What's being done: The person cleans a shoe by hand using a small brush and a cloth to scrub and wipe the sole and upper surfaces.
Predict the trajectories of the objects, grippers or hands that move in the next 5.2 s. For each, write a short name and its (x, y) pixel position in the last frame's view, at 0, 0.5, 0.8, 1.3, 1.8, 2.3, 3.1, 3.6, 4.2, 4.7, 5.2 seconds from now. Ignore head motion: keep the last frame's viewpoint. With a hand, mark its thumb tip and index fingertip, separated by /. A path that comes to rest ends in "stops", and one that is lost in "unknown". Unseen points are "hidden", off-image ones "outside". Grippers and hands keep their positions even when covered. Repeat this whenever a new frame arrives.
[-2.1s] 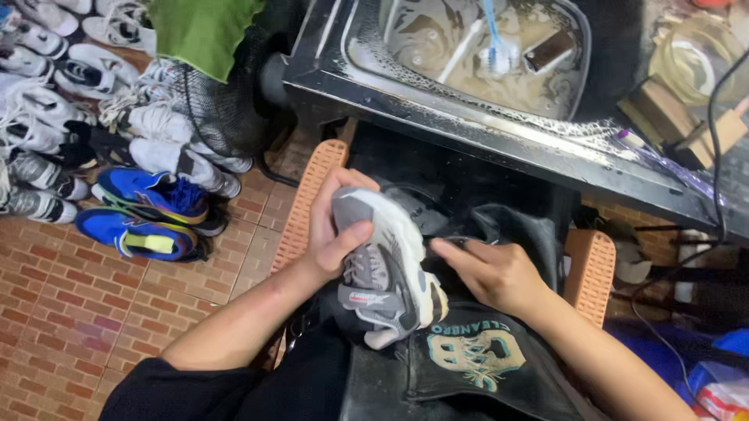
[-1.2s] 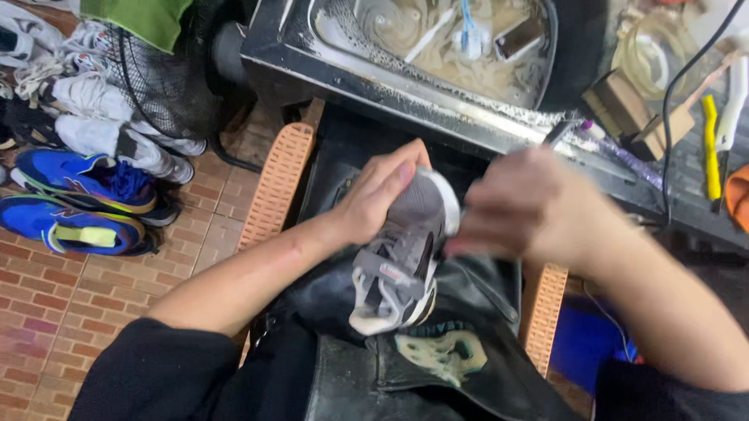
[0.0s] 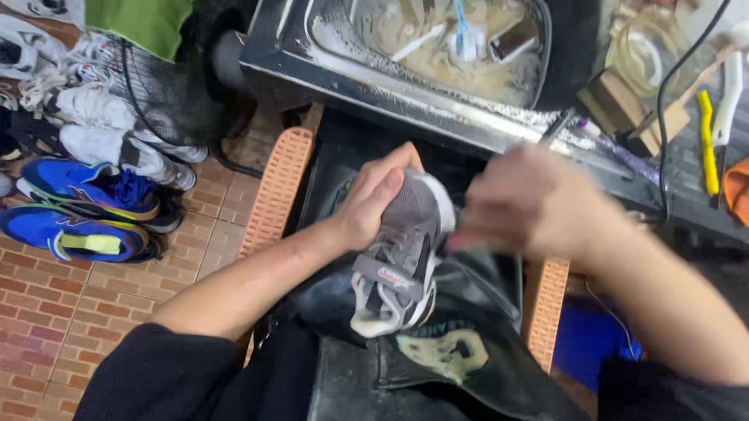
grey and white sneaker: (404, 253) (401, 249) (392, 250) (367, 261) (365, 260) (373, 260) (380, 260) (379, 260) (384, 259) (389, 261) (417, 257)
small black brush: (507, 185) (484, 218) (483, 225) (426, 271) (423, 253) (423, 264) (428, 275) (434, 272) (417, 298) (420, 310) (509, 258)
left hand: (398, 172)/(411, 190) (387, 164)/(408, 185) (359, 170)/(401, 184) (293, 190)/(348, 194) (280, 190)/(344, 192) (298, 185)/(356, 192) (314, 186)/(368, 198) (306, 185)/(362, 195) (322, 188)/(375, 201) (331, 192)/(380, 203) (396, 170)/(432, 205)
right hand: (446, 242)/(479, 231) (432, 280)/(452, 266) (435, 268)/(457, 254) (431, 277)/(436, 275) (426, 253)/(433, 255) (430, 266)/(441, 271) (438, 279)/(455, 279) (445, 275)/(466, 276) (427, 301)/(460, 294) (421, 314)/(462, 303) (454, 283)/(492, 279)

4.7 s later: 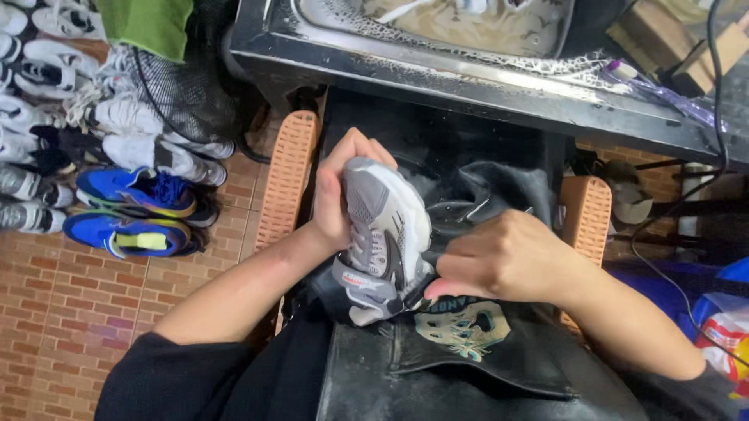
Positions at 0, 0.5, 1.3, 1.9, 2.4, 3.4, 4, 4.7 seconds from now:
grey and white sneaker: (385, 241) (413, 235) (414, 242) (405, 244) (408, 244) (408, 248) (392, 258) (395, 260)
small black brush: (424, 289) (519, 230) (523, 233) (549, 176) (545, 176) (533, 221) (490, 176) (452, 203)
left hand: (316, 175)/(376, 182) (380, 145)/(430, 180) (386, 157)/(433, 176) (376, 163)/(422, 179) (372, 164)/(428, 175) (376, 161)/(424, 188) (360, 187)/(401, 200) (368, 191)/(401, 200)
right hand: (424, 292)/(469, 280) (460, 260)/(501, 253) (464, 276)/(491, 256) (490, 237)/(524, 215) (493, 217)/(553, 198) (473, 278)/(523, 255) (521, 208)/(479, 188) (507, 252)/(456, 202)

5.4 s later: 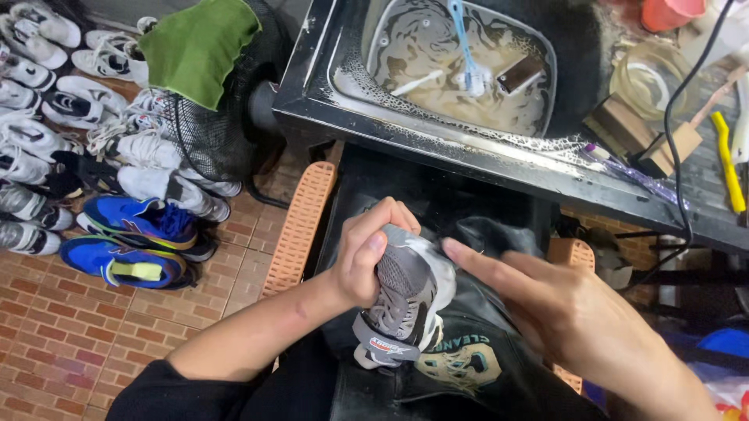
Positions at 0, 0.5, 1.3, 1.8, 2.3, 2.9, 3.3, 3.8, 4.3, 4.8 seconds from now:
grey and white sneaker: (406, 297) (405, 292) (397, 294) (391, 294) (386, 294) (389, 288) (377, 284) (380, 280) (411, 280) (402, 285)
small black brush: (448, 249) (449, 257) (411, 231) (416, 236) (414, 239) (447, 281) (601, 167) (616, 179) stops
orange cloth: outside outside outside outside outside outside outside outside (675, 217) (440, 246)
left hand: (381, 235)/(404, 242) (376, 226)/(398, 239) (357, 226)/(384, 237) (347, 226)/(370, 239) (341, 226)/(367, 237) (346, 220)/(372, 230) (324, 207)/(363, 216) (341, 208)/(372, 213) (383, 201)/(412, 217) (378, 209)/(401, 227)
right hand: (501, 301)/(455, 244) (492, 311)/(452, 257) (451, 274)/(417, 231) (464, 276)/(423, 238) (453, 282)/(419, 238) (487, 322)/(451, 279) (608, 184)/(620, 180) outside unknown

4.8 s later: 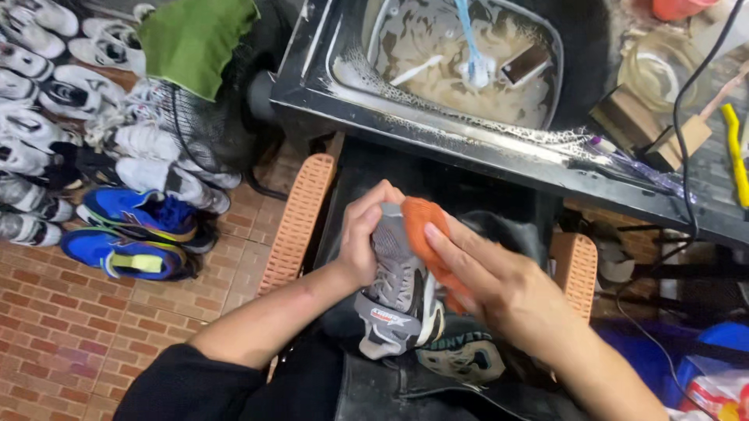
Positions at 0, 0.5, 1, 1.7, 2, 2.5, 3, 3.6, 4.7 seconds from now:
grey and white sneaker: (398, 283) (396, 283) (388, 273) (374, 268) (380, 241) (453, 259) (459, 250) (449, 255) (415, 242)
small black brush: (620, 181) (620, 181) (620, 181) (620, 181) (620, 181) (620, 181) (620, 181) (620, 181) (508, 112)
orange cloth: (435, 246) (442, 314) (526, 254) (483, 324) (460, 295) (558, 263) (533, 208) outside outside
left hand: (374, 205)/(398, 223) (358, 210)/(385, 223) (340, 203)/(370, 213) (306, 206)/(338, 206) (282, 207)/(322, 189) (363, 279)/(390, 245) (455, 263)/(456, 159) (419, 208)/(449, 180) (370, 197)/(405, 169)
right hand: (442, 287)/(429, 233) (445, 341)/(437, 298) (511, 273)/(532, 230) (495, 337)/(461, 318) (427, 332)/(442, 277) (513, 236)/(506, 198) (501, 217)/(505, 174) outside (520, 106)/(521, 106)

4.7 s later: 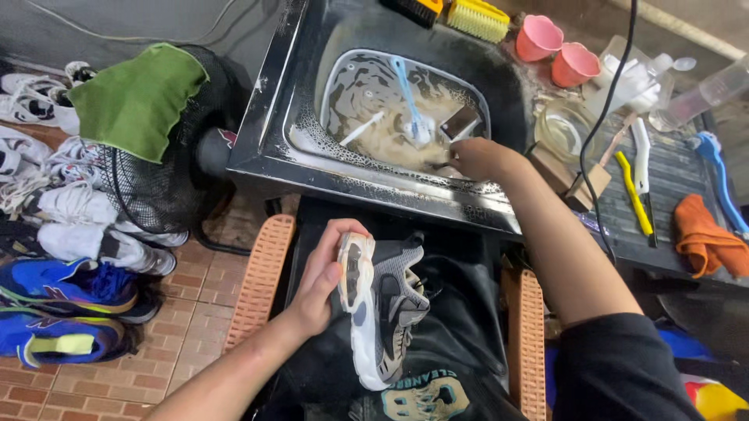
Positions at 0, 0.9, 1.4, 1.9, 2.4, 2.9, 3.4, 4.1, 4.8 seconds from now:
grey and white sneaker: (382, 306) (386, 307) (384, 316) (404, 309) (404, 323) (404, 326) (411, 326) (395, 326) (404, 328)
small black brush: (451, 165) hidden hidden (618, 146) (450, 261) (457, 229) (476, 206) (529, 220) (542, 208)
left hand: (335, 268)/(365, 233) (346, 260)/(374, 232) (344, 264)/(371, 245) (368, 235)/(402, 246) (402, 239)/(424, 256) (399, 242)/(420, 257) (403, 248)/(424, 261) (416, 266)/(400, 262) (420, 264)/(426, 269)
right hand: (460, 159)/(460, 159) (589, 140)/(592, 130) (606, 133)/(605, 135) (617, 170)/(608, 167) (406, 317)/(453, 306) (424, 293)/(463, 274) (438, 289)/(478, 268) (509, 220)/(544, 235) (474, 290)/(483, 298)

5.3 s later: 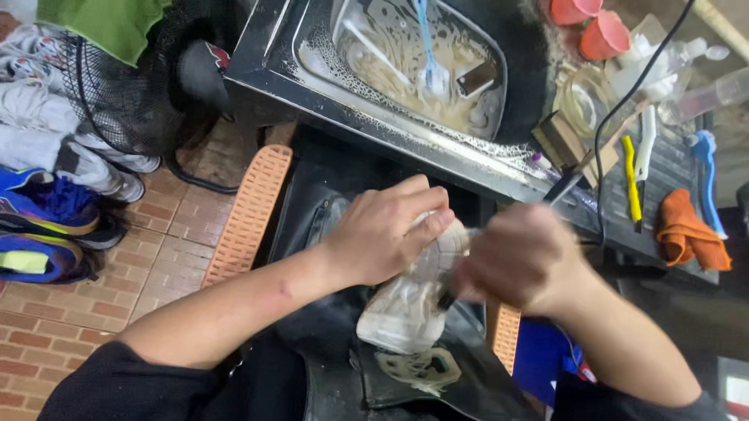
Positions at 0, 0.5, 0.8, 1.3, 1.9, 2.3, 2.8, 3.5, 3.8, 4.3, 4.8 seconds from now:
grey and white sneaker: (415, 288) (423, 268) (416, 278) (412, 279) (412, 278) (417, 281) (418, 281) (423, 284) (422, 286) (424, 290) (420, 283)
small black brush: (513, 237) (552, 207) (535, 236) (537, 223) (521, 168) (538, 199) (516, 175) (495, 181) (487, 195) (477, 205) (503, 185)
left hand: (445, 209)/(434, 223) (414, 192)/(447, 214) (396, 195)/(445, 214) (389, 196)/(441, 217) (383, 199)/(430, 218) (388, 202)/(436, 217) (394, 211)/(438, 215) (396, 214)/(442, 219) (399, 216)/(445, 225) (405, 218)/(447, 222) (411, 206)/(452, 216)
right hand: (475, 250)/(514, 269) (487, 237)/(510, 255) (479, 248)/(514, 274) (493, 231)/(522, 256) (497, 162)/(527, 191) (483, 195)/(516, 227) (459, 183)/(490, 213) (461, 169)/(499, 201) (444, 199)/(487, 225) (457, 183)/(486, 199) (440, 231)/(484, 236)

